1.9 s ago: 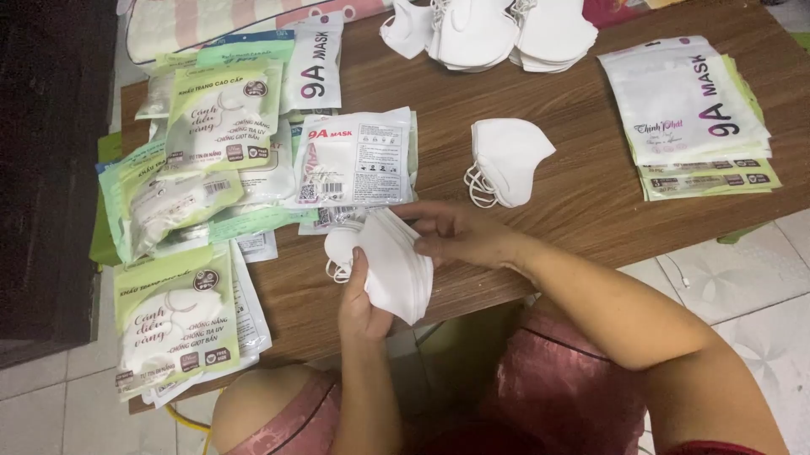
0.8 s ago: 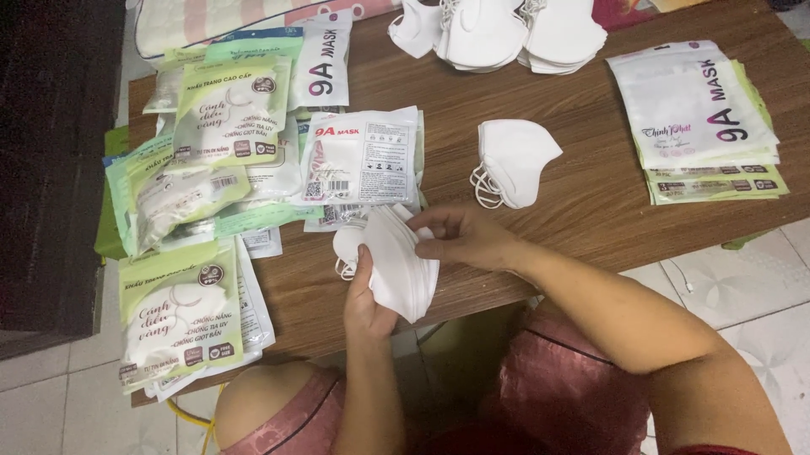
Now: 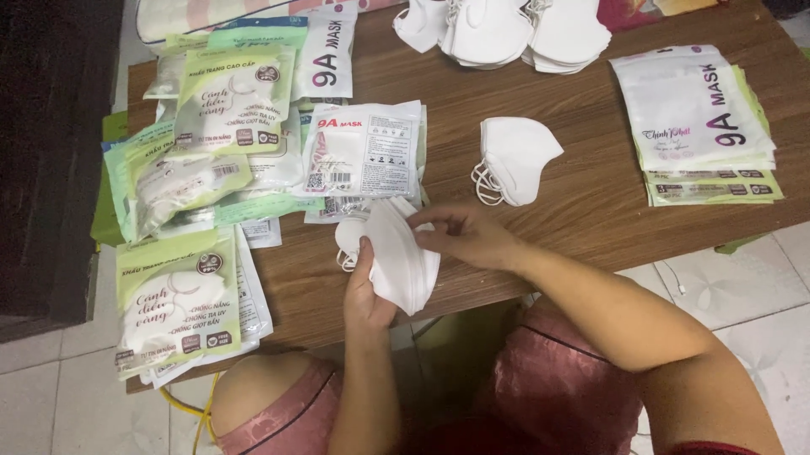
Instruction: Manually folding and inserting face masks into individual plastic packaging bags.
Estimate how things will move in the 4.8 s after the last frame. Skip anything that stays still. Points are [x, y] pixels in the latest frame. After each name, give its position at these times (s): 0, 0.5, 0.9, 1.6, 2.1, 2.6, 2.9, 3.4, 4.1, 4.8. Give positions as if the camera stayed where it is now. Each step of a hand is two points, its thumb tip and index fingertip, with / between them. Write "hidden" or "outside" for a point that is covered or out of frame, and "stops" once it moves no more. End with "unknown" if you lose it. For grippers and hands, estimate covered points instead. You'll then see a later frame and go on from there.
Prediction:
right hand: [420, 241]/[409, 228] [423, 240]/[410, 224] [423, 244]/[411, 227] [426, 224]/[414, 183] [436, 228]/[425, 192] [440, 224]/[426, 210] [438, 233]/[427, 215] [439, 237]/[427, 215] [431, 237]/[417, 213] [439, 248]/[419, 212]

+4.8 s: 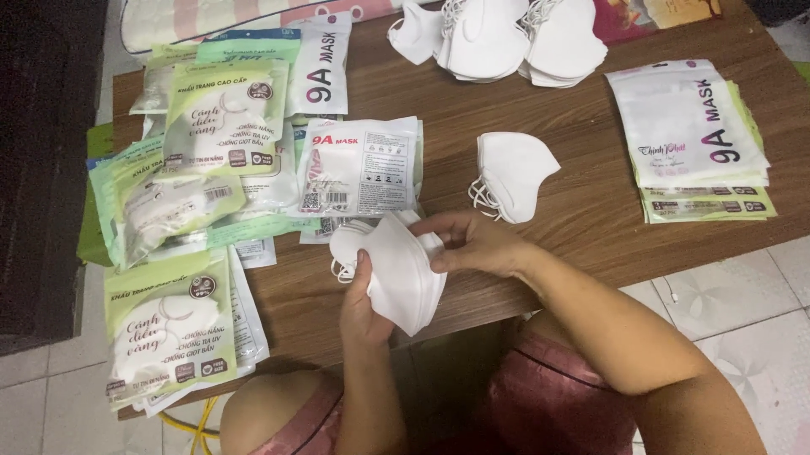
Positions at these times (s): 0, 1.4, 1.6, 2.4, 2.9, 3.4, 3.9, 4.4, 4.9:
thick stack of white face masks: [396, 269] [395, 268] [395, 269] [395, 269] [393, 267] [393, 268] [384, 283] [391, 289] [416, 288]
left hand: [363, 253]/[386, 241] [358, 252]/[384, 238] [357, 254]/[381, 240] [359, 251]/[383, 235] [357, 253]/[380, 238] [357, 250]/[381, 237] [337, 268]/[365, 250] [351, 269]/[378, 247] [378, 266]/[405, 249]
right hand: [435, 268]/[413, 229] [429, 249]/[411, 223] [428, 247]/[409, 226] [434, 253]/[412, 223] [425, 245]/[409, 231] [426, 253]/[407, 229] [420, 277]/[391, 241] [422, 305]/[400, 241] [466, 302]/[439, 248]

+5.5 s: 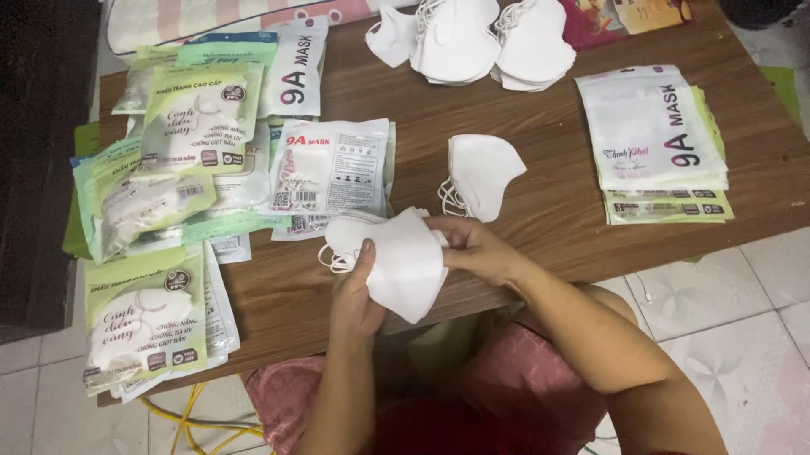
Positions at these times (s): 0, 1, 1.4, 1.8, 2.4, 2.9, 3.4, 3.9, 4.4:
thick stack of white face masks: [395, 262] [396, 268] [393, 266] [378, 268] [397, 244] [389, 245] [410, 261] [389, 249] [393, 249]
left hand: [366, 248]/[379, 236] [362, 250]/[390, 240] [359, 253]/[376, 241] [370, 259]/[345, 247] [418, 314]/[380, 251] [402, 276]/[380, 251] [422, 275]/[399, 250] [422, 274]/[397, 249] [418, 270]/[390, 248]
right hand: [435, 257]/[421, 221] [435, 255]/[416, 229] [429, 243]/[412, 220] [419, 269]/[412, 202] [420, 263]/[423, 231] [422, 261]/[413, 230] [464, 216]/[452, 194] [577, 152]/[610, 119] [593, 146]/[596, 141]

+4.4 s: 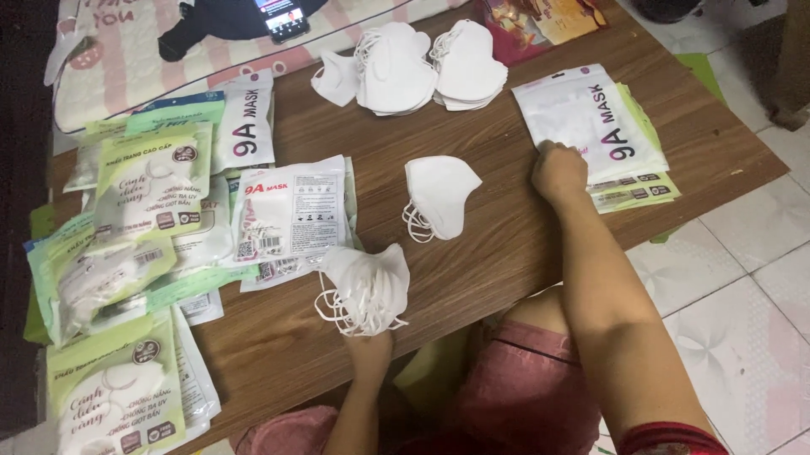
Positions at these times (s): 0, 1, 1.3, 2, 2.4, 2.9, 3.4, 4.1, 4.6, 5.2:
thick stack of white face masks: [364, 287] [366, 287] [367, 286] [364, 285] [363, 283] [294, 299] [365, 275] [361, 248] [336, 388] [513, 210]
white 9A MASK plastic bag: [587, 124] [584, 123] [587, 123] [584, 123] [520, 84] [433, 230] [441, 228] [441, 228] [441, 228] [425, 225]
left hand: [391, 304]/[361, 286] [385, 301]/[353, 288] [383, 302]/[352, 289] [378, 300]/[346, 291] [376, 299]/[344, 291] [331, 307]/[309, 298] [397, 305]/[385, 281] outside unknown
right hand: [541, 159]/[543, 154] [549, 169]/[550, 156] [548, 169]/[552, 157] [553, 165]/[558, 141] [561, 131]/[548, 140] [483, 181]/[465, 176] [398, 302]/[389, 276] [395, 263]/[396, 240] [390, 407]/[379, 384] [519, 233]/[525, 213]

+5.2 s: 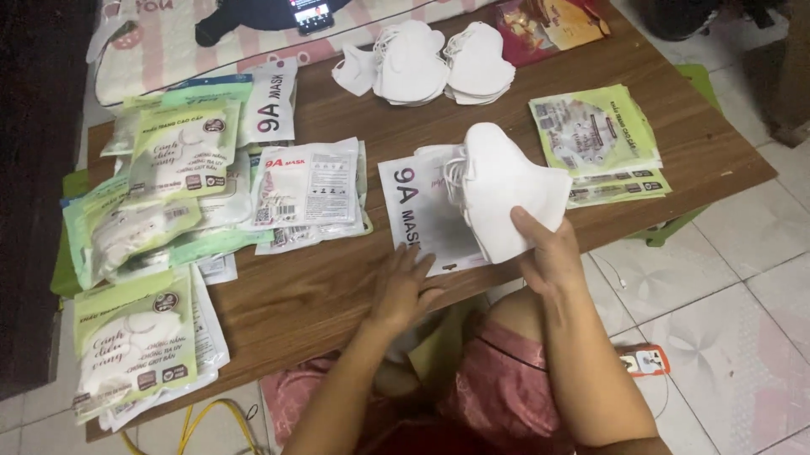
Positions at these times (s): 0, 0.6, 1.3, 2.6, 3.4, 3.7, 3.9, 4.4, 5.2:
thick stack of white face masks: [509, 191] [537, 181] [467, 231] [464, 242] [429, 244] hidden hidden hidden hidden
white 9A MASK plastic bag: [428, 210] [423, 203] [373, 218] [393, 252] [406, 251] [417, 259] [422, 244] [431, 283] [335, 237]
left hand: [442, 292]/[433, 256] [448, 253]/[444, 248] [420, 229]/[416, 213] [445, 254]/[442, 232] [467, 262]/[464, 237] [487, 279]/[490, 252] [494, 293]/[484, 257] [394, 392]/[393, 367] [299, 244]/[293, 233]
right hand: [512, 211]/[520, 195] [543, 198]/[555, 183] [488, 238]/[490, 225] [471, 242]/[468, 233] [460, 268]/[458, 259] [462, 276]/[458, 265] [462, 283]/[456, 272] [461, 298]/[453, 288] [455, 190]/[451, 181]

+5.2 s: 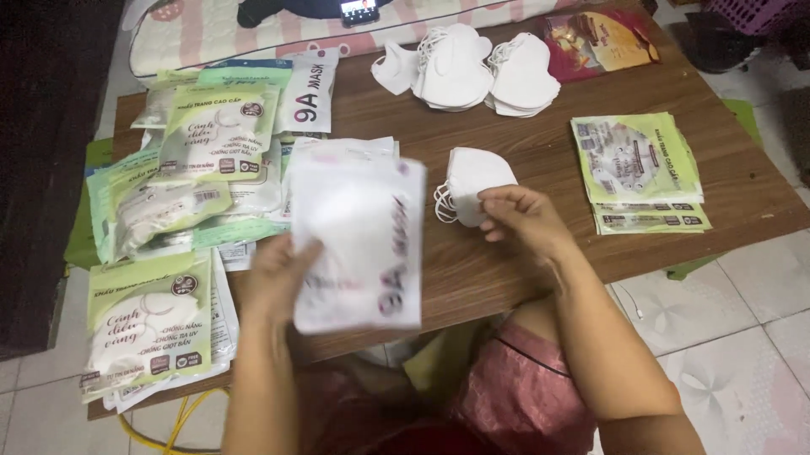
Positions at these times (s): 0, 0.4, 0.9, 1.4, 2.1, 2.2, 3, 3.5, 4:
white 9A MASK plastic bag: [358, 243] [320, 198] [314, 190] [305, 181] stops
small stack of white face masks: [476, 183] [476, 183] [467, 201] [468, 224] [461, 239] stops
left hand: [321, 246]/[314, 234] [341, 245]/[319, 218] [336, 248]/[338, 215] [428, 281]/[422, 264] [429, 287]/[426, 274] [430, 288]/[427, 275] [430, 290]/[426, 277] [433, 293]/[429, 280] [434, 296]/[430, 283]
right hand: [486, 206]/[481, 195] [491, 187]/[494, 174] [463, 208]/[483, 165] [474, 225]/[486, 193] [463, 232]/[474, 208] [463, 231]/[476, 209] [472, 226]/[474, 209] stops

